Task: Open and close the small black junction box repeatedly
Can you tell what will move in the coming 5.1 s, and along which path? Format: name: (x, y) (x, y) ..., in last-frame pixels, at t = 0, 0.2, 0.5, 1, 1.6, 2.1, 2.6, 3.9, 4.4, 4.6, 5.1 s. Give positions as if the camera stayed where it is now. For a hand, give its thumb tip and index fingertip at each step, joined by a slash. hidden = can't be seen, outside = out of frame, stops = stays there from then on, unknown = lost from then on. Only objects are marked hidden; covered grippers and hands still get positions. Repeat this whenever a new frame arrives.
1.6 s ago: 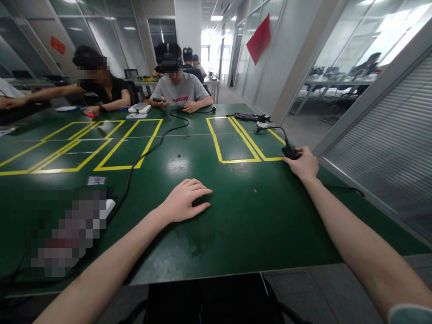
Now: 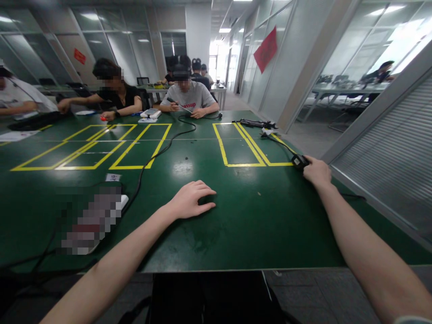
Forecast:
black junction box base: hidden (295, 163) (290, 163) (287, 165) (289, 166) (288, 167) (288, 169) (289, 170) (288, 171) (287, 171) (264, 176)
circuit board with black power cord: hidden (291, 155) (293, 160) (293, 160) (294, 161) (292, 163) (290, 165) (290, 164) (298, 162) (302, 162) (269, 169)

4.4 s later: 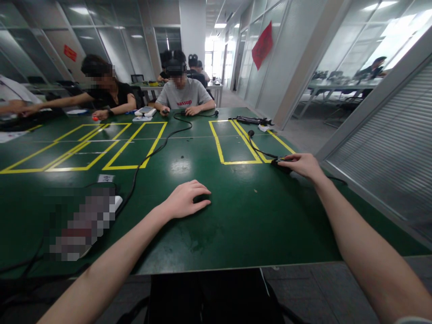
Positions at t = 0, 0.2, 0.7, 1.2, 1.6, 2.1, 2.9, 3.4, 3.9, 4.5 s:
black junction box base: (284, 167) (284, 168) (261, 173) (217, 216) (218, 214) (216, 213) (215, 208) (212, 202) (211, 201) (211, 199)
black junction box lid: hidden hidden hidden (213, 193) (213, 188) (209, 186) stops
circuit board with black power cord: (294, 159) (298, 158) (265, 166) (217, 202) (216, 199) (213, 197) (215, 196) (212, 199) stops
left hand: (210, 202)/(212, 197) (210, 202)/(211, 197) (210, 202)/(212, 196) (206, 204)/(204, 204) (204, 201)/(204, 202) (202, 199)/(203, 198) (203, 197)/(204, 198) (201, 200)/(202, 202) (199, 199)/(199, 200) (201, 196)/(199, 199)

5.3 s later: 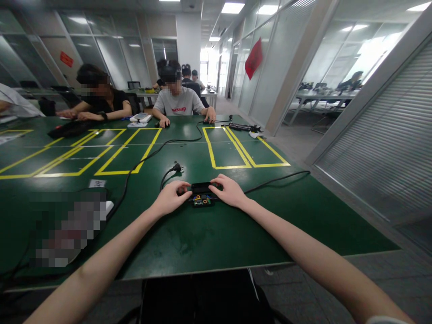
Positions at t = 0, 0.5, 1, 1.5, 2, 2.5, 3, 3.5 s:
black junction box lid: (201, 188) (201, 190) (202, 191) (203, 198) (205, 200) (206, 201) (210, 195) (208, 194)
left hand: (192, 192)/(192, 189) (193, 192)/(193, 186) (191, 195)/(193, 190) (197, 200)/(197, 196) (204, 210)/(190, 207) (206, 211)/(194, 206) (205, 207)/(210, 189) (202, 204)/(207, 188)
right hand: (210, 186)/(210, 185) (208, 189)/(205, 184) (209, 186)/(206, 189) (208, 203)/(206, 196) (208, 209)/(207, 199) (205, 209)/(208, 203) (205, 199)/(216, 203) (205, 201)/(207, 195)

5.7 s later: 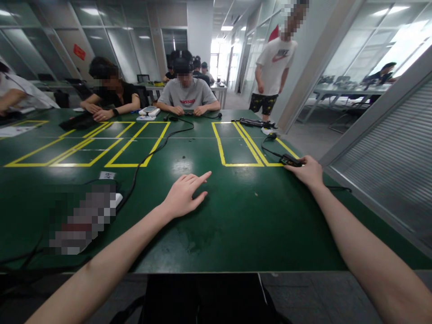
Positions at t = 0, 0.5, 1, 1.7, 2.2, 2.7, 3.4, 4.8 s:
black junction box base: hidden (288, 164) (290, 166) (289, 169) (283, 167) (209, 213) (215, 217) (216, 204)
circuit board with black power cord: hidden (289, 162) (295, 161) (298, 162) (284, 165) (210, 211) (215, 204) (214, 194)
left hand: (204, 192)/(213, 172) (205, 193)/(211, 180) (205, 193)/(211, 180) (204, 193)/(211, 182) (205, 194)/(210, 186) (213, 214)/(207, 205) (213, 223)/(218, 193) (201, 195)/(205, 194)

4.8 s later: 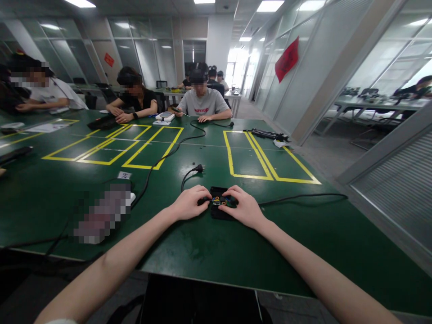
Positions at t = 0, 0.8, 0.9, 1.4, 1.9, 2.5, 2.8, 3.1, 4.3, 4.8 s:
black junction box base: (222, 212) (222, 215) (222, 216) (220, 211) (220, 211) (219, 203) stops
circuit board with black power cord: (221, 202) (223, 210) (223, 213) (220, 209) (220, 208) (219, 200) stops
left hand: (208, 202)/(212, 202) (209, 207)/(213, 208) (208, 210)/(212, 211) (207, 208)/(209, 209) (205, 209)/(210, 211) (211, 204)/(210, 201) (209, 194)/(208, 198) (211, 192)/(212, 190) stops
right hand: (219, 206)/(222, 198) (235, 208)/(235, 212) (234, 211)/(234, 216) (232, 200)/(239, 213) (229, 201)/(237, 213) (230, 191)/(233, 200) (231, 191)/(231, 191) (230, 193)/(228, 190) (232, 193)/(227, 186) (231, 191)/(229, 191)

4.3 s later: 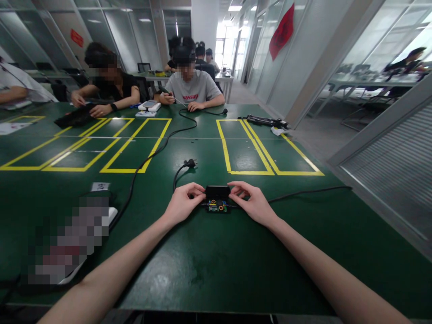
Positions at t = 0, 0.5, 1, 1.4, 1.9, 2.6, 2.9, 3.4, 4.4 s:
black junction box base: (217, 208) (217, 208) (217, 208) (217, 208) (217, 208) (219, 211) (219, 214) (217, 219) (218, 224)
black junction box lid: (217, 192) (218, 193) (218, 195) (218, 198) (218, 203) (219, 208) (219, 210) (218, 217) (219, 222)
left hand: (206, 195)/(205, 193) (205, 196)/(204, 194) (203, 190)/(204, 198) (203, 187)/(202, 200) (208, 196)/(206, 199) (219, 215)/(206, 209) (222, 223)/(206, 215) (226, 228)/(210, 219) (228, 233)/(213, 219)
right hand: (230, 195)/(224, 186) (228, 193)/(226, 192) (229, 192)/(227, 196) (232, 187)/(228, 197) (226, 199)/(225, 201) (223, 213)/(223, 207) (221, 218)/(225, 212) (217, 210)/(226, 216) (214, 206)/(222, 217)

